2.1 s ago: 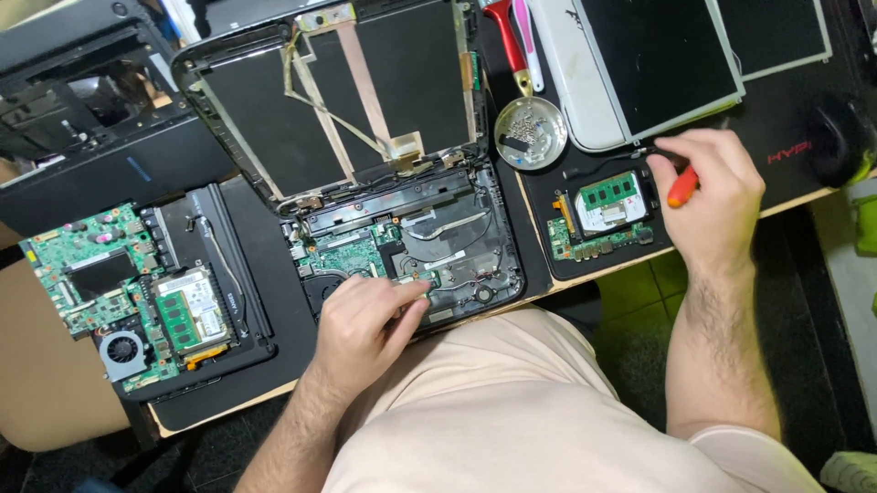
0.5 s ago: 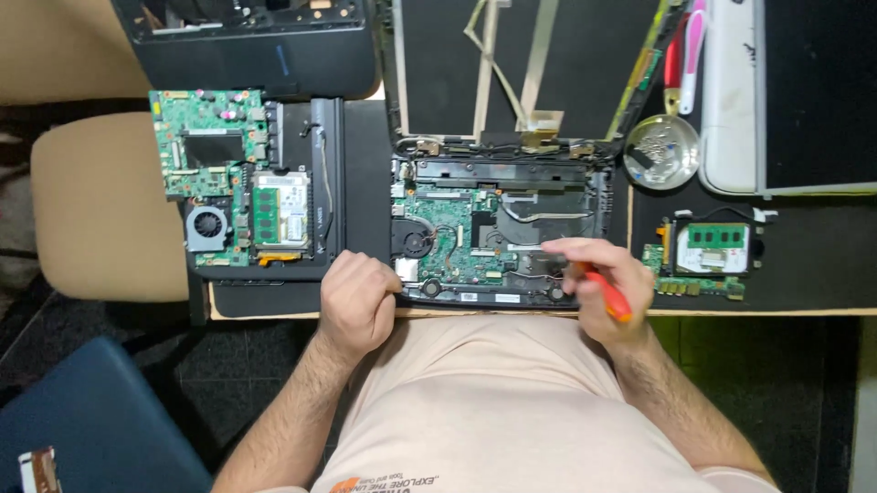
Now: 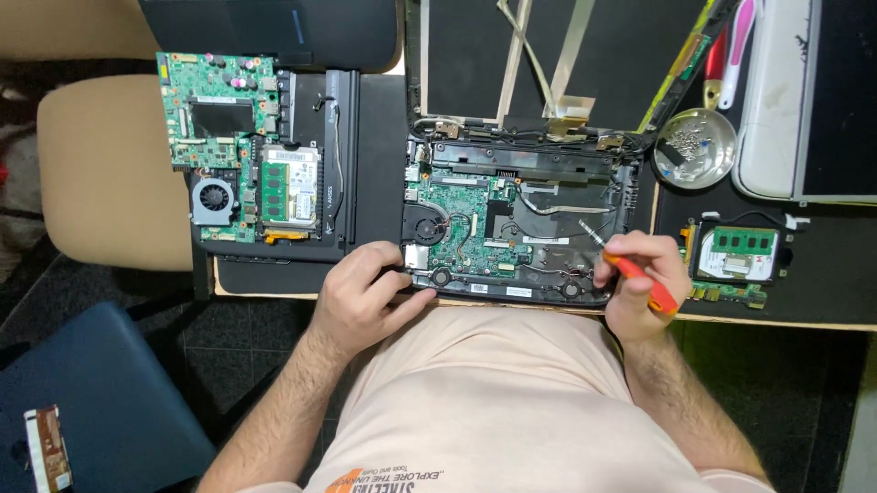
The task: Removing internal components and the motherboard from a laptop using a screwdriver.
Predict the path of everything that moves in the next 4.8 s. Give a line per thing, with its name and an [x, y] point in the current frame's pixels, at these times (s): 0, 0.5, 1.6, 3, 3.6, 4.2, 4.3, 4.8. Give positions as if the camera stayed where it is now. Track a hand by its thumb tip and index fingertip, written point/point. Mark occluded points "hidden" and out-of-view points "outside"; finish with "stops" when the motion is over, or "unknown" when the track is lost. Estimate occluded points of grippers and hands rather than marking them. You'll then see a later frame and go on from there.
orange-red screwdriver: [634, 274] [584, 289] [588, 283] [701, 272] [674, 265] [557, 204] [554, 204] [606, 200]
left hand: [432, 282]/[407, 283] [457, 239]/[467, 224] [466, 216]/[468, 213] [413, 250]/[414, 245] [389, 251]/[395, 242] [400, 253]/[397, 250] stops
right hand: [646, 288]/[610, 247] [553, 275]/[555, 270] [556, 266]/[555, 261] [677, 262]/[664, 274] [622, 270]/[644, 250] [540, 223]/[566, 207] [545, 213]/[567, 209] [591, 208]/[590, 213]

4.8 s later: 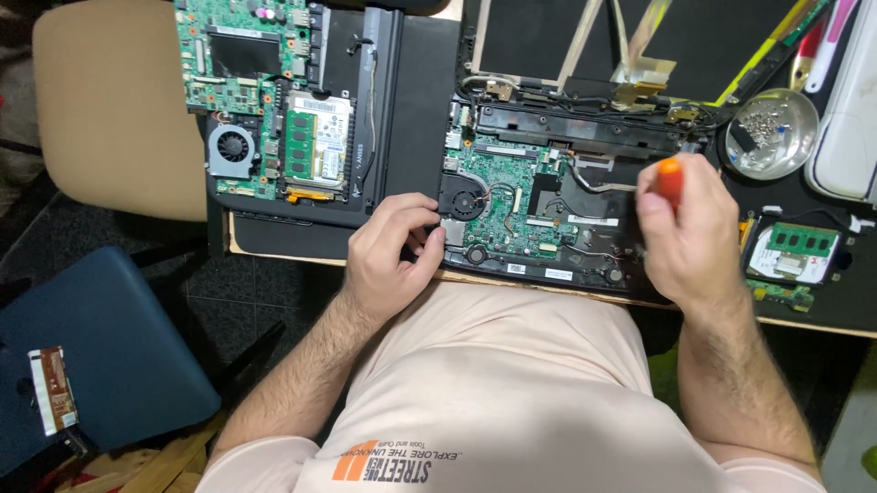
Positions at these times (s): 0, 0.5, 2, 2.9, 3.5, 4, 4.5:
orange-red screwdriver: [667, 182] [611, 232] [558, 261] [581, 269] [569, 261] [570, 260] [576, 253]
left hand: [437, 226]/[434, 222] [488, 220]/[497, 217] [534, 248]/[523, 248] [529, 251]/[515, 251] stops
right hand: [651, 190]/[644, 194] [588, 235]/[632, 195] [546, 269]/[565, 266] [565, 296]/[585, 249] [585, 266]/[560, 259] [592, 261]/[553, 245] [554, 287]/[565, 230]

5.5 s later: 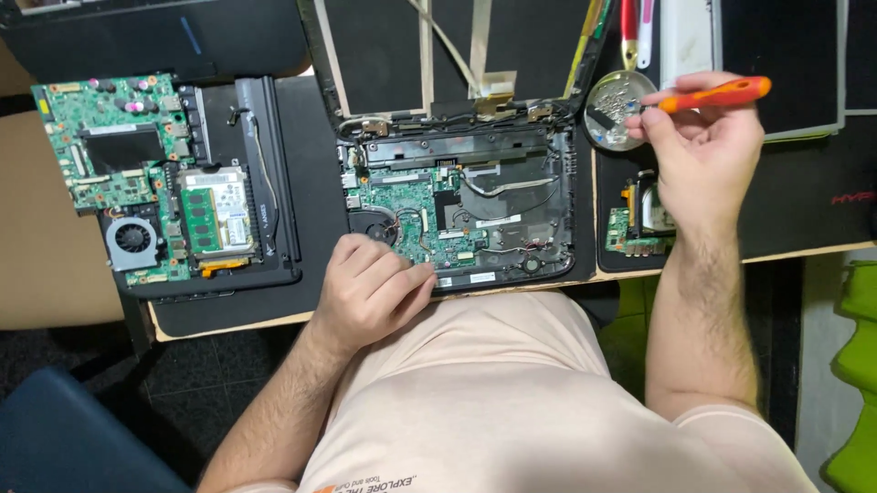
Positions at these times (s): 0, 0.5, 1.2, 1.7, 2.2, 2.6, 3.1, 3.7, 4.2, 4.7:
orange-red screwdriver: [699, 99] [720, 82] [414, 254] [420, 254] [385, 283] [394, 300] [396, 284] [400, 279] [389, 269] [398, 270]
left hand: [435, 271]/[424, 273] [368, 270]/[361, 277] [372, 278]/[369, 279] stops
right hand: [650, 108]/[680, 85] [673, 86]/[693, 78] [403, 267]/[396, 239] [405, 263]/[406, 243] [379, 311]/[368, 299] [382, 325]/[390, 298] [397, 289]/[380, 292] [389, 302]/[389, 273] [401, 266]/[374, 272] [391, 296]/[374, 255]

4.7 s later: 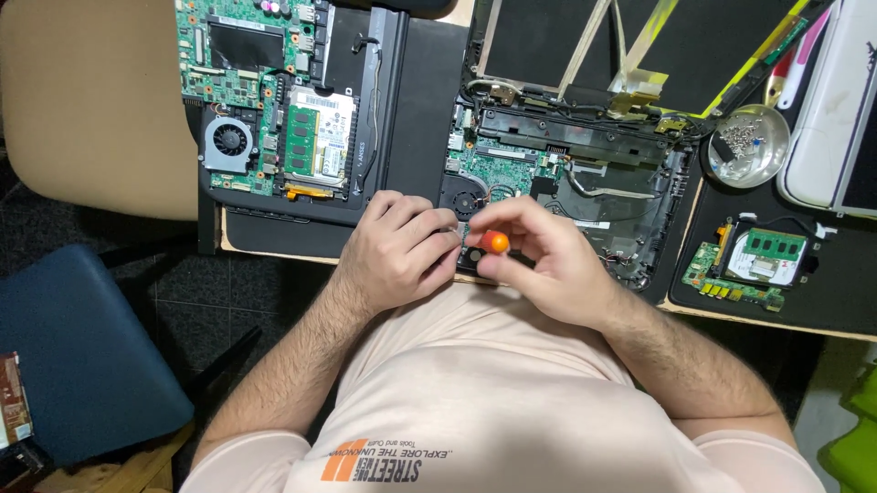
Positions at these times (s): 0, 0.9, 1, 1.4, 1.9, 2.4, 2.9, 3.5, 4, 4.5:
orange-red screwdriver: [492, 242] [837, 152] [860, 143] outside [642, 169] [604, 103] [589, 228] [586, 240] [642, 228] [660, 216]
green motherboard with fan cutout: [510, 181] [510, 181] [510, 181] [510, 181] [510, 181] [510, 181] [510, 181] [515, 200] [523, 200] [535, 198]
left hand: [463, 240]/[456, 244] [462, 240]/[460, 240] [463, 239]/[459, 241] [462, 240]/[461, 238] [459, 241]/[457, 234] [465, 239]/[464, 219] [468, 234]/[465, 219] [468, 237]/[467, 220] [475, 247]/[471, 214] [495, 261]/[488, 229]
right hand: [478, 266]/[471, 221] [798, 142]/[809, 136] [815, 128]/[838, 128] [846, 121]/[864, 124] [612, 166]/[631, 159] [569, 123]/[617, 58] [571, 247]/[588, 228] [564, 246]/[581, 235] [583, 244]/[624, 225] [603, 230]/[638, 219]

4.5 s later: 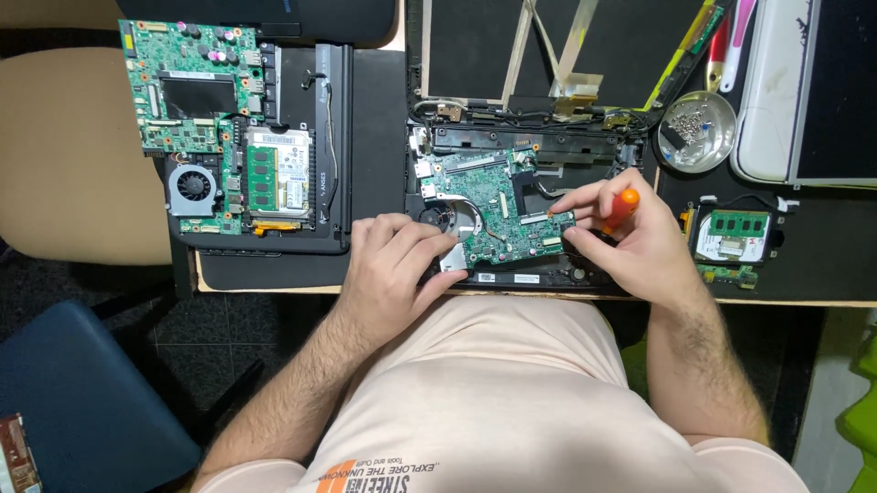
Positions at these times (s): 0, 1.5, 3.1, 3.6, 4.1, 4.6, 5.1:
orange-red screwdriver: [619, 210] [675, 241] [848, 357] outside [606, 216] [609, 206] hidden
green motherboard with fan cutout: [493, 207] [544, 226] [868, 257] outside stops
left hand: [465, 272]/[455, 241] [499, 285]/[486, 259] unknown
right hand: [569, 229]/[599, 214] [613, 263]/[661, 251] [820, 321]/[850, 347] [871, 316]/[874, 328] [594, 236]/[609, 210] [643, 211]/[662, 198] outside

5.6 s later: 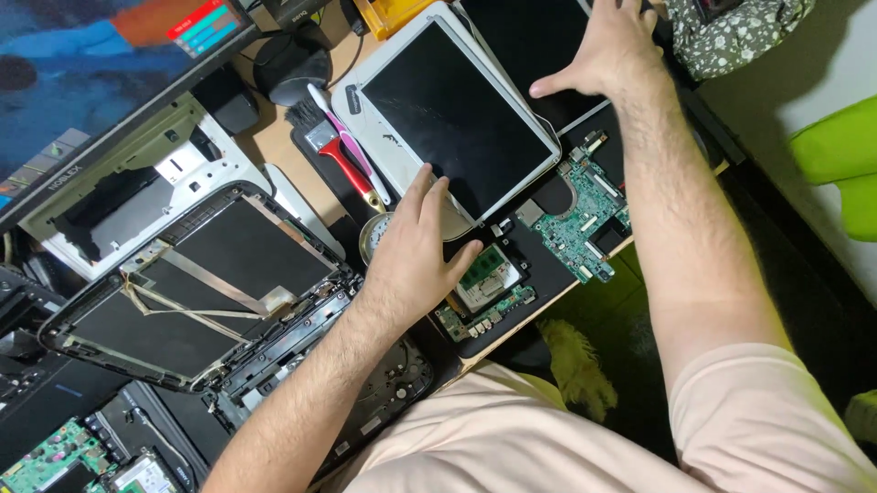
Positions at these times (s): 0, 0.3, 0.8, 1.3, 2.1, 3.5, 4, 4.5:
black LCD panel: [459, 119] [459, 119] [459, 119] [459, 119] [431, 121] [544, 68] [540, 66] hidden
black LCD panel: [541, 48] [564, 56] [500, 100] [431, 118] [419, 109] [548, 46] [545, 43] [509, 56]
left hand: [476, 244]/[443, 179] [481, 244]/[439, 178] [400, 174]/[402, 161] [410, 202]/[404, 157] [413, 191]/[401, 149] [472, 272]/[481, 202] [472, 273]/[487, 212] [409, 367]/[429, 353]
right hand: [532, 88]/outside [584, 1]/outside [546, 58]/[547, 26] [487, 84]/[498, 55] [433, 180]/[460, 80] [530, 96]/[567, 15] [522, 89]/[553, 22] [433, 265]/[431, 260]

